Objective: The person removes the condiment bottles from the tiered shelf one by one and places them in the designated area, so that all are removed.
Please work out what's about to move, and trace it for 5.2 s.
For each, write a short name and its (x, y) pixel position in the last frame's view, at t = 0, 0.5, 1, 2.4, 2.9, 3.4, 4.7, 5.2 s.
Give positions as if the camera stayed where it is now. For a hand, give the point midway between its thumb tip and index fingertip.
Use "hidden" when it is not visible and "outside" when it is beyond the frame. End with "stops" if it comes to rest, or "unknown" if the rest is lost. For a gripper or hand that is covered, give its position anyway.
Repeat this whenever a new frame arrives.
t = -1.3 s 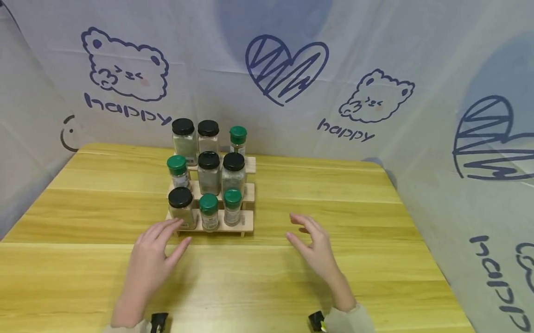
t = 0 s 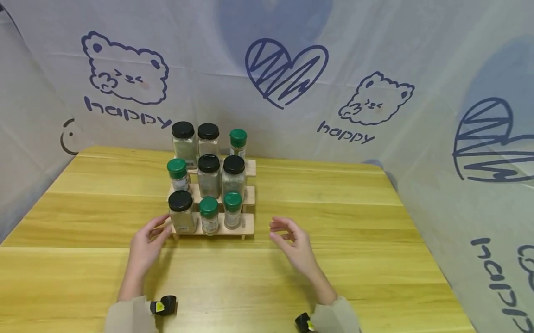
small green-capped spice bottle: (233, 210) (233, 210) (233, 210) (236, 213) (252, 212) (262, 206) (266, 187) (265, 186)
right hand: (269, 223) (260, 220) (246, 210) (236, 205) (253, 201) (263, 195) (267, 177) (265, 176)

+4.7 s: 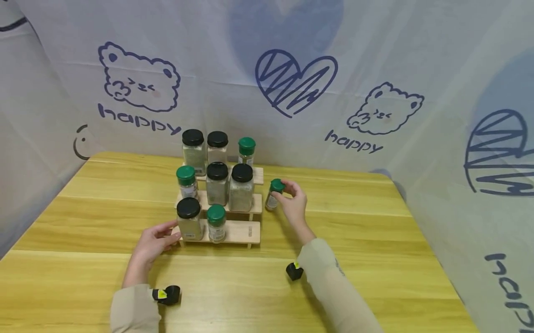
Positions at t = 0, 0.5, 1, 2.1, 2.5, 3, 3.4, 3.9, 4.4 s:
right hand: (274, 185) (272, 184) (272, 183) (281, 196) (279, 202) (262, 209) (246, 213) (228, 218) (217, 218)

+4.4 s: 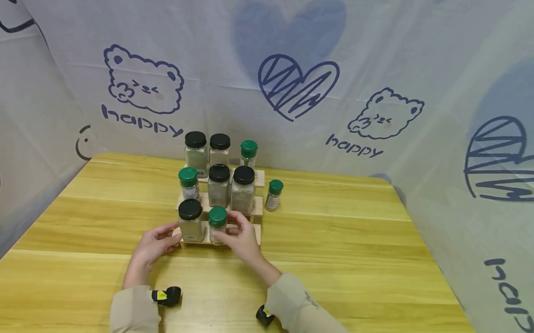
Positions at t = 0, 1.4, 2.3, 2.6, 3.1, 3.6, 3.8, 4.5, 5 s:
green-capped spice bottle with white label: (218, 226) (234, 222) (256, 220) (266, 215) (279, 211) (287, 208) (290, 206) (289, 199) (288, 198)
right hand: (219, 220) (233, 215) (255, 212) (264, 208) (278, 204) (285, 201) (288, 199) (287, 192) (285, 192)

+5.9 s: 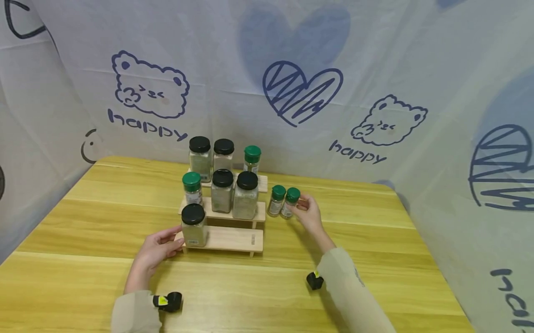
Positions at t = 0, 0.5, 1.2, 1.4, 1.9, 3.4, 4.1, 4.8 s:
right hand: (291, 199) (294, 203) (288, 207) (282, 210) (262, 219) (207, 222) (200, 221) (202, 223)

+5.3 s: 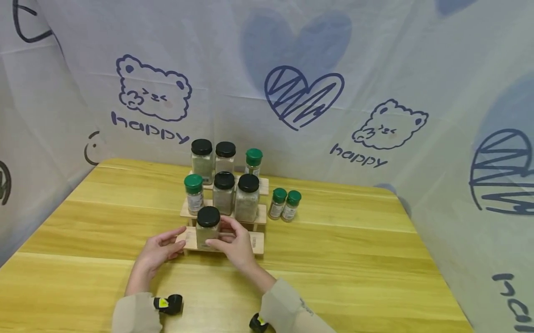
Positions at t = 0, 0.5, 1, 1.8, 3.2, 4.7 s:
square black-capped jar of tan spice: (208, 228) (220, 229) (233, 229) (259, 229) (305, 221) (307, 206)
right hand: (214, 225) (226, 226) (238, 226) (262, 226) (306, 219) (307, 205)

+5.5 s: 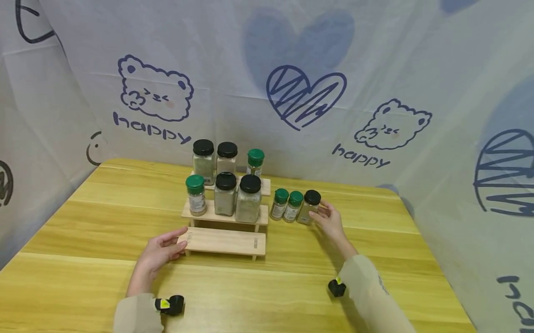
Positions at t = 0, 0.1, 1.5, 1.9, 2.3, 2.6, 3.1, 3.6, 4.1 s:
right hand: (311, 205) (312, 205) (299, 205) (283, 203) (266, 202) (263, 202) (255, 200) (251, 199) (250, 199)

